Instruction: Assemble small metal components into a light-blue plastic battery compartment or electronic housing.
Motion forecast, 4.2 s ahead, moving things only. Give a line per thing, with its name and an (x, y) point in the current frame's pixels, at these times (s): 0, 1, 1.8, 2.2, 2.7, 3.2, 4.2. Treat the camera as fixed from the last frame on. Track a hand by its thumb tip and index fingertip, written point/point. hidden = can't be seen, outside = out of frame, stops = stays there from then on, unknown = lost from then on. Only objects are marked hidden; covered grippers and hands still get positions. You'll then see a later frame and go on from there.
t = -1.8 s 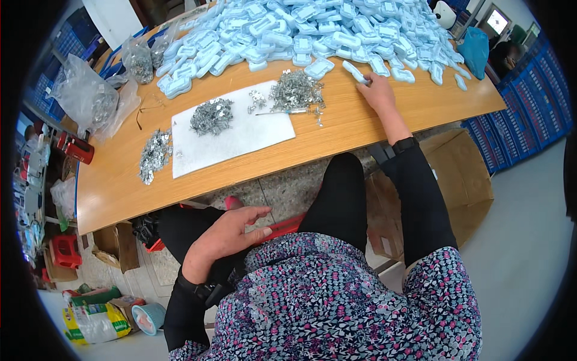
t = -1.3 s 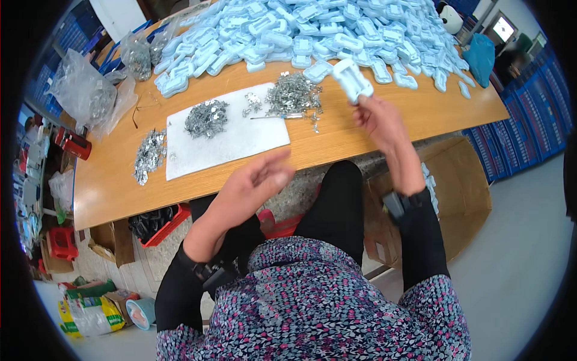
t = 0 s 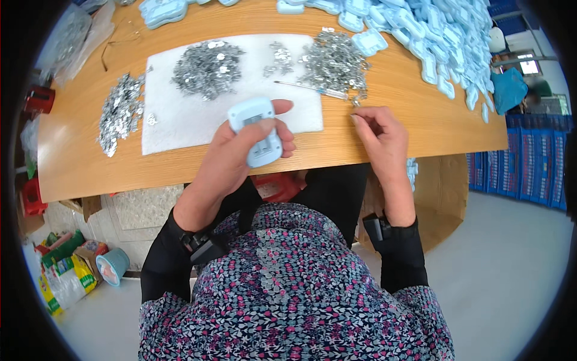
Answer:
light-blue plastic battery housing: (255, 132) (255, 111) (249, 126) (259, 130) (263, 131) (278, 123) (265, 123)
small metal battery contact: (355, 106) (293, 120) (281, 92) (263, 106) (268, 107) hidden hidden
left hand: (269, 119)/(288, 106) (281, 123)/(286, 99) (223, 91)/(272, 86) (238, 93)/(282, 88) (246, 96)/(283, 98) (261, 91)/(276, 84) (257, 86)/(249, 75)
right hand: (357, 121)/(358, 115) (303, 120)/(303, 117) (296, 96)/(292, 91) (282, 111)/(276, 106) (279, 111)/(280, 107) (307, 115)/(288, 97) (304, 113)/(292, 87)

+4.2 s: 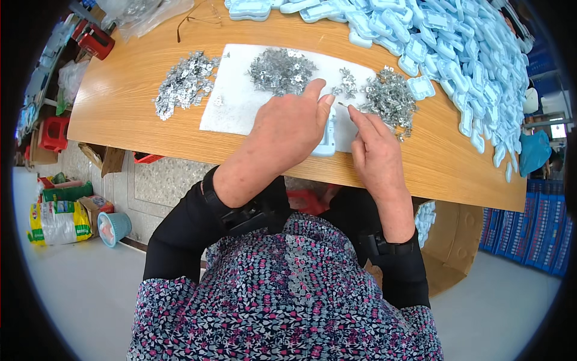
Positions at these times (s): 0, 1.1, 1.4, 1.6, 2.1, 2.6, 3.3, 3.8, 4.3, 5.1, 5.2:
metal-framed eyeglasses: (197, 23) (214, 10) outside (272, 8) (375, 112) (383, 158) (464, 295) (434, 289) (424, 294) (453, 324) (450, 325)
left hand: (327, 102)/(319, 91) outside outside outside (257, 84)/(291, 54) (351, 111)/(363, 101) outside (279, 331)/(255, 345) outside (299, 346)/(304, 333) (245, 337)/(227, 319)
right hand: (358, 137)/(354, 111) (380, 143)/(374, 125) (325, 114)/(324, 82) (322, 69)/(330, 33) (409, 140)/(408, 130) (418, 167)/(419, 160) (507, 313)/(521, 289) (508, 315)/(486, 311) (501, 321)/(478, 310) (484, 322)/(471, 332) (482, 314)/(470, 325)

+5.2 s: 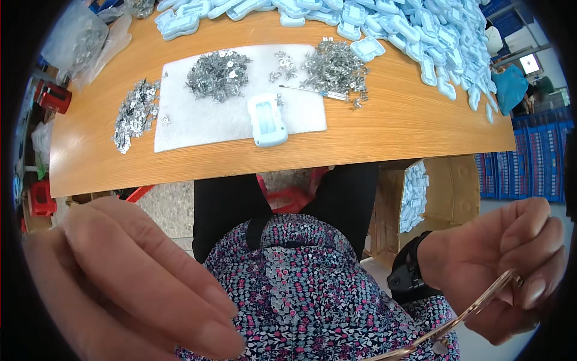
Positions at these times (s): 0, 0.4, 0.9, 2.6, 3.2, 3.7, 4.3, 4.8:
metal-framed eyeglasses: (442, 330) (472, 341) (501, 331) hidden hidden hidden hidden hidden
left hand: (191, 355)/(137, 330) outside unknown
right hand: (502, 277)/(491, 290) (519, 320)/(509, 305) (510, 329)/(508, 309) (504, 243)/(504, 242) (479, 210)/(479, 203) (479, 197)/(480, 186) (368, 103)/(362, 90) (285, 102)/(292, 99)

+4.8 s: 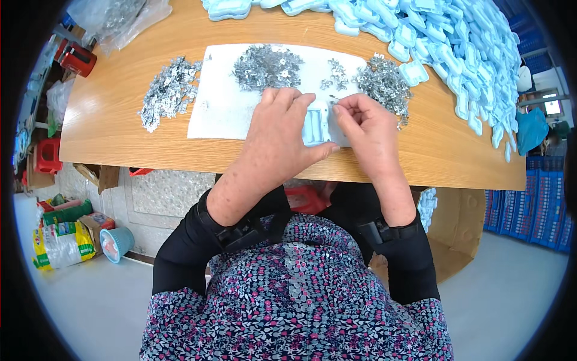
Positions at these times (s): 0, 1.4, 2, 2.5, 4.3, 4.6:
light-blue plastic battery housing: (315, 125) (315, 129) (316, 132) (322, 148) (321, 155) (326, 158)
small metal battery contact: hidden (339, 136) (344, 143) (349, 153) (325, 137) hidden
left hand: (325, 144)/(311, 97) (310, 136)/(294, 114) (304, 139)/(296, 107) (327, 148)/(332, 119) (315, 120)/(337, 117) (319, 135)/(335, 120)
right hand: (335, 112)/(341, 110) (346, 144)/(346, 144) (347, 150)/(339, 135) (352, 163)/(346, 143) (342, 137)/(340, 130) (345, 139)/(341, 133)

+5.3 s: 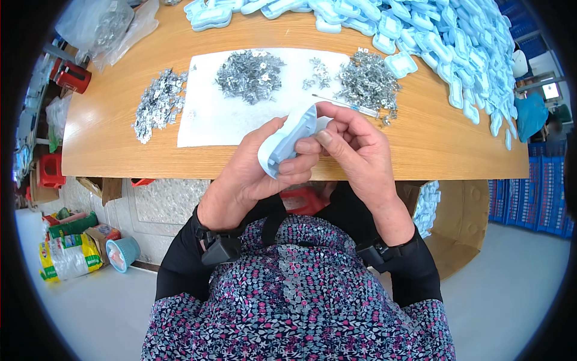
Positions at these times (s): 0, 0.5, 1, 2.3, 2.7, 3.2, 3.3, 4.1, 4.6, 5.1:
light-blue plastic battery housing: (288, 139) (298, 140) (327, 175) (270, 126) (275, 126) (272, 123) (274, 125) (260, 130) (183, 142) (220, 143)
small metal battery contact: hidden hidden hidden (270, 142) (275, 143) (271, 145) (270, 145) (263, 149) (190, 157) (225, 158)
small metal battery contact: hidden hidden hidden hidden (311, 82) (308, 105) (310, 106) (321, 113) (283, 96) (277, 101)
left hand: (286, 114)/(319, 122) (295, 119)/(326, 114) (290, 141)/(311, 130) (254, 97)/(292, 96) (260, 99)/(297, 97) (281, 110)/(293, 95) (287, 116)/(294, 98) (236, 96)/(280, 94) (152, 120)/(190, 102) (193, 115)/(233, 105)
right hand: (326, 136)/(319, 117) (331, 147)/(333, 132) (343, 195)/(341, 172) (343, 91)/(340, 84) (321, 83)/(322, 81) (316, 111)/(319, 106) (318, 111)/(321, 106) (334, 115)/(332, 108) (292, 100)/(289, 96) (284, 102)/(283, 100)

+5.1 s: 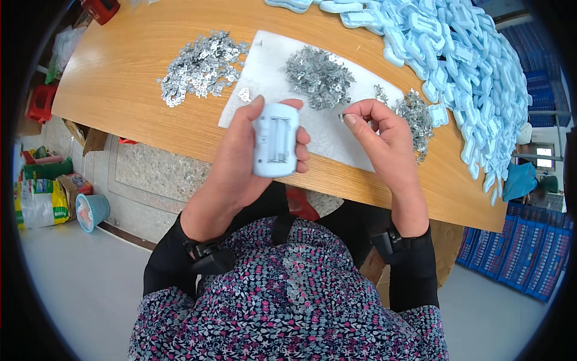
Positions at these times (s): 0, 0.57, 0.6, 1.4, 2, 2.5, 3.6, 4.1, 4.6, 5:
light-blue plastic battery housing: (276, 140) (307, 137) (308, 138) (322, 127) (322, 156) (324, 159) (322, 160) (324, 161) (323, 161) (319, 147)
small metal battery contact: (277, 158) hidden hidden hidden (322, 173) hidden hidden hidden hidden hidden
small metal battery contact: (343, 116) (339, 134) (340, 135) (342, 144) (332, 135) (335, 140) (337, 143) (333, 144) (334, 148) (350, 142)
left hand: (255, 99)/(299, 104) (334, 134)/(330, 105) (334, 134)/(330, 104) (337, 142)/(347, 111) (311, 115)/(350, 126) (318, 118)/(346, 135) (319, 121)/(346, 135) (321, 120)/(346, 137) (322, 122)/(347, 137) (337, 128)/(341, 124)
right hand: (351, 120)/(347, 116) (348, 139)/(344, 136) (348, 140)/(344, 138) (356, 142)/(353, 140) (344, 143)/(344, 135) (347, 153)/(343, 142) (345, 155)/(347, 145) (346, 158)/(345, 145) (343, 159)/(343, 151) (355, 155)/(359, 147)

